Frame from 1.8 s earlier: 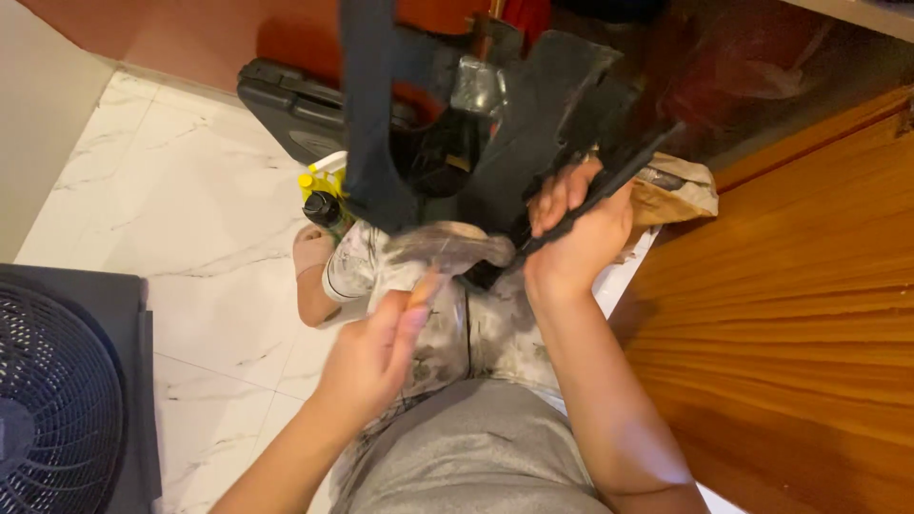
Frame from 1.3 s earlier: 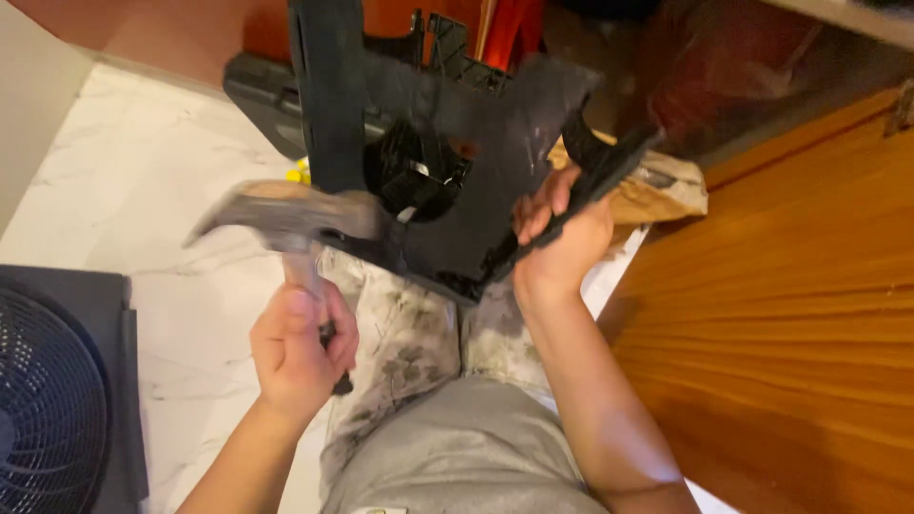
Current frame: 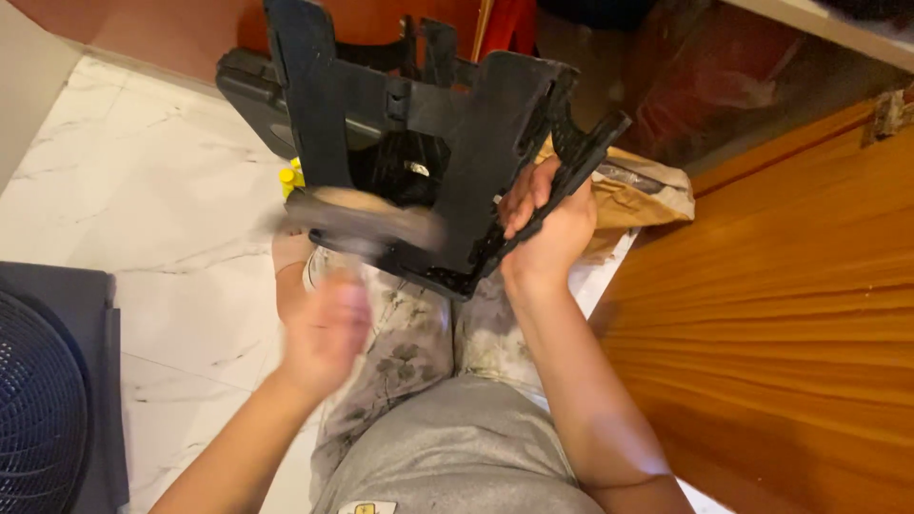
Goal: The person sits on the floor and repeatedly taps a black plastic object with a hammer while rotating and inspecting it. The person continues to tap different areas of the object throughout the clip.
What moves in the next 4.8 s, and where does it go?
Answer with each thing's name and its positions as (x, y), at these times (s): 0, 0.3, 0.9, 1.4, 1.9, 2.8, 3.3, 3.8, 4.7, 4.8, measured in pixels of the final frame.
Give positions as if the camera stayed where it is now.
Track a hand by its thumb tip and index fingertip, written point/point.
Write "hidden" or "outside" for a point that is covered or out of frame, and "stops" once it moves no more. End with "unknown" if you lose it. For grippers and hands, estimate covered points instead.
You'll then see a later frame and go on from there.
black plastic folding stool: (436, 150) (435, 146) (481, 137) (463, 162) (407, 166) (429, 145) (441, 111) (428, 107) (419, 111) (416, 120)
claw hammer with wooden handle: (343, 264) (327, 266) (412, 333) (233, 337) (249, 363) (278, 351) stops
left hand: (362, 300)/(371, 302) (353, 303)/(366, 307) (427, 363)/(400, 353) (272, 323)/(272, 337) (303, 347)/(307, 357) (276, 309)/(271, 308) (460, 140)/(432, 179) (453, 129)/(433, 170) (415, 131)/(420, 176) (409, 136)/(417, 178)
right hand: (577, 161)/(544, 203) (576, 163)/(546, 200) (653, 70)/(610, 112) (596, 95)/(589, 130) (436, 118)/(464, 160) (548, 117)/(516, 166) (558, 102)/(505, 136) (559, 83)/(527, 145) (515, 104)/(480, 129) (505, 104)/(483, 139)

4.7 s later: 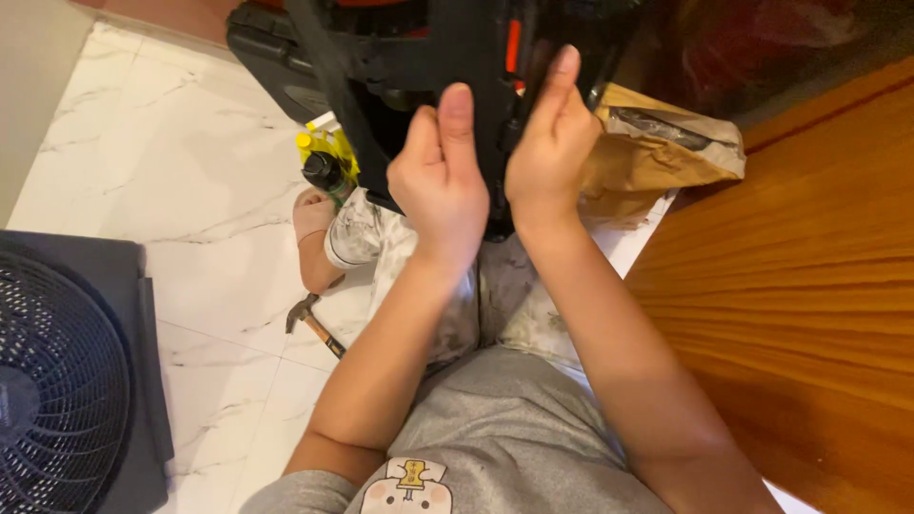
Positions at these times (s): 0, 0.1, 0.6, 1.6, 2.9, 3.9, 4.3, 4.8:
black plastic folding stool: (457, 71) (452, 81) (431, 96) (420, 105) (409, 117) (405, 124) (433, 110) (449, 115)
left hand: (455, 95)/(456, 146) (447, 101)/(451, 148) (500, 187)/(435, 104) (462, 122)/(437, 183) (519, 190)/(455, 192) (531, 170)/(495, 174) (498, 179)/(483, 159) (489, 208)/(426, 176)
right hand: (569, 62)/(521, 92) (554, 62)/(521, 102) (528, 55)/(503, 107) (540, 46)/(519, 114) (601, 14)/(526, 86) (524, 8)/(517, 50) (509, 150)/(501, 114) (476, 253)/(480, 155)

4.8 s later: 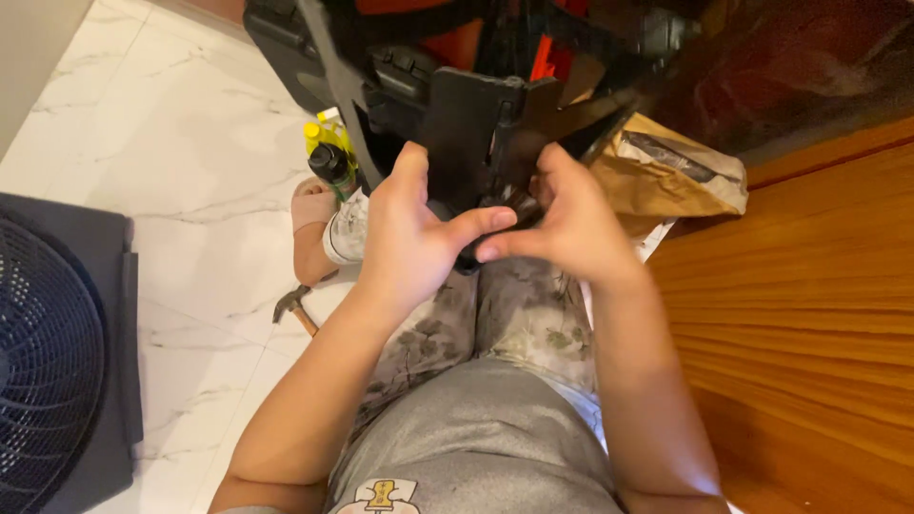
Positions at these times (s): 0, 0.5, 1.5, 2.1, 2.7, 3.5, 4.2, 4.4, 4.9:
black plastic folding stool: (478, 114) (455, 116) (461, 103) (442, 103) (449, 116) (461, 118) (531, 106) (521, 109) (496, 164)
left hand: (508, 211)/(448, 172) (516, 200)/(462, 194) (482, 200)/(438, 162) (491, 185)/(438, 144) (512, 221)/(460, 171) (500, 203)/(485, 81) (544, 184)/(548, 150) (540, 150)/(511, 96) (524, 154)/(476, 103)
right hand: (489, 254)/(503, 158) (490, 233)/(512, 156) (481, 226)/(506, 164) (494, 198)/(537, 144) (508, 172)/(552, 114) (497, 170)/(531, 122) (541, 186)/(568, 159) (547, 140)/(615, 84) (513, 232)/(512, 191)

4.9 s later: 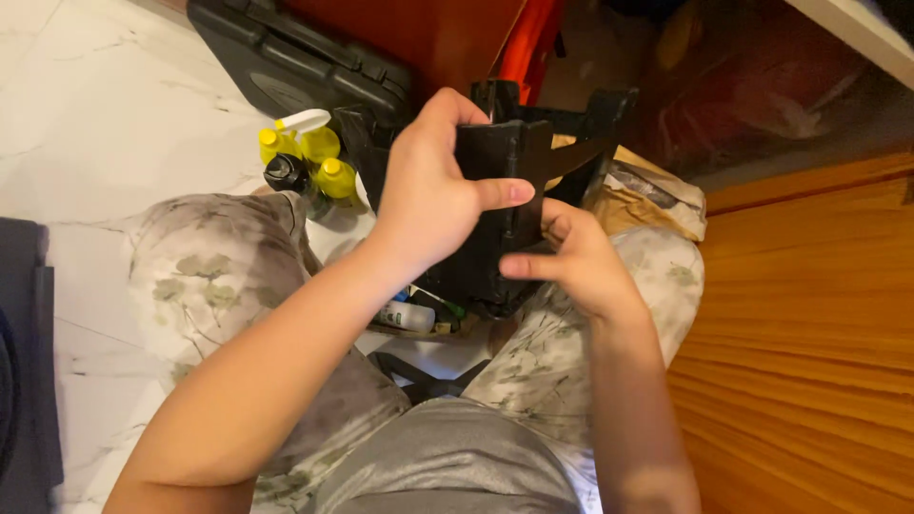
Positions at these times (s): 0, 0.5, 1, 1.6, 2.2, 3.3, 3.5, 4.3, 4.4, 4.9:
black plastic folding stool: (493, 193) (493, 176) (494, 179) (473, 213) (488, 206) (450, 196) (466, 184) (527, 157) (525, 156) (546, 155)
left hand: (526, 188)/(479, 129) (517, 148)/(473, 105) (542, 197)/(502, 211) (545, 267)/(542, 246) (553, 297)/(530, 275) (532, 205)/(508, 237) (559, 204)/(520, 225) (560, 239)/(533, 194) (561, 244)/(530, 204) (568, 255)/(541, 213)
right hand: (506, 263)/(504, 218) (539, 202)/(527, 174) (629, 150)/(570, 158) (619, 156)/(574, 186) (613, 176)/(581, 176) (579, 174)/(554, 187) (583, 168)/(563, 174) (574, 250)/(574, 186) (572, 233)/(574, 180) (578, 245)/(594, 184)

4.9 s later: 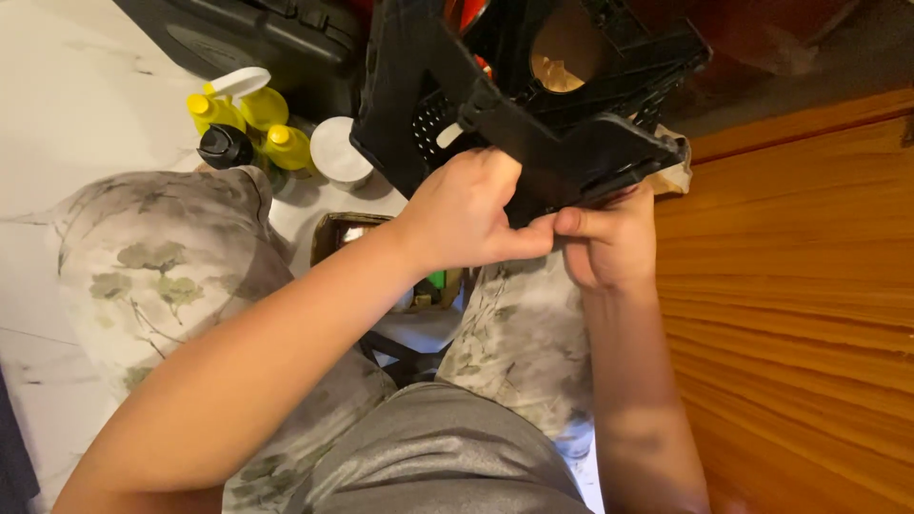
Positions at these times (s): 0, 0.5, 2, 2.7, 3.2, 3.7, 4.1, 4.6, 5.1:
black plastic folding stool: (514, 114) (498, 113) (456, 137) (434, 141) (423, 132) (423, 91) (400, 104) (422, 165) (394, 226)
left hand: (546, 227)/(512, 182) (547, 218)/(490, 185) (513, 195)/(461, 174) (513, 196)/(480, 168) (515, 202)/(460, 184) (530, 165)/(468, 146) (493, 172)/(437, 159) (452, 191)/(382, 176) (450, 143)/(415, 190)
right hand: (556, 216)/(571, 143) (577, 182)/(611, 104) (530, 147)/(549, 55) (537, 114)/(544, 48) outside/(568, 32) outside (540, 77)/(552, 100) (508, 165)/(521, 129) (469, 216)/(477, 187)

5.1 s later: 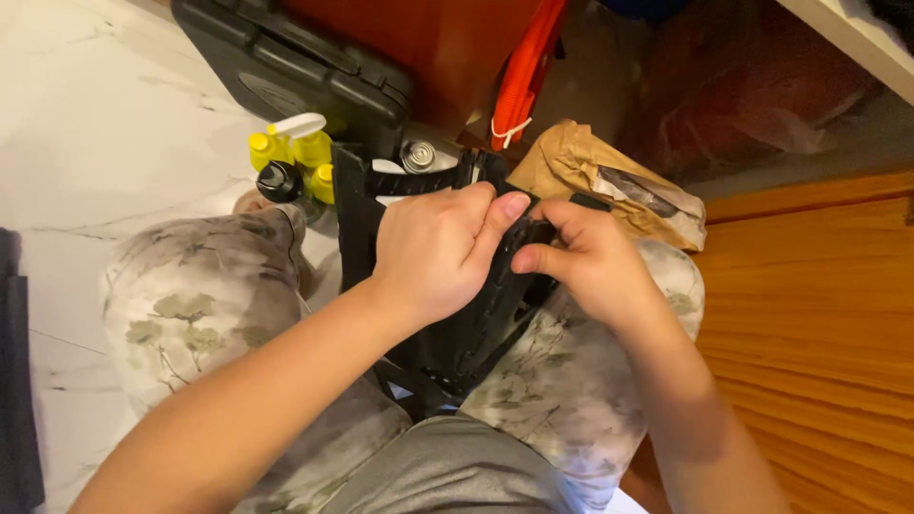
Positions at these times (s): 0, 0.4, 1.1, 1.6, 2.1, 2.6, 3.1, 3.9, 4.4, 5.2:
black plastic folding stool: (450, 264) (450, 277) (469, 269) (420, 245) (443, 215) (471, 183) (430, 199) (488, 170) (496, 176) (481, 168)
left hand: (520, 198)/(477, 234) (532, 217)/(486, 250) (562, 294)/(506, 298) (459, 153)/(430, 174) (468, 121)/(423, 134) (504, 190)/(475, 228) (500, 237)/(475, 243) (499, 200)/(468, 165) (502, 195)/(478, 165) (509, 195)/(485, 180)
right hand: (516, 259)/(524, 233) (525, 269)/(525, 239) (557, 299)/(551, 276) (529, 194)/(572, 167) (494, 217)/(472, 187) (590, 131)/(554, 172) (555, 137)/(519, 150) (501, 212)/(512, 168) (502, 200)/(520, 161) (526, 188)/(518, 162)

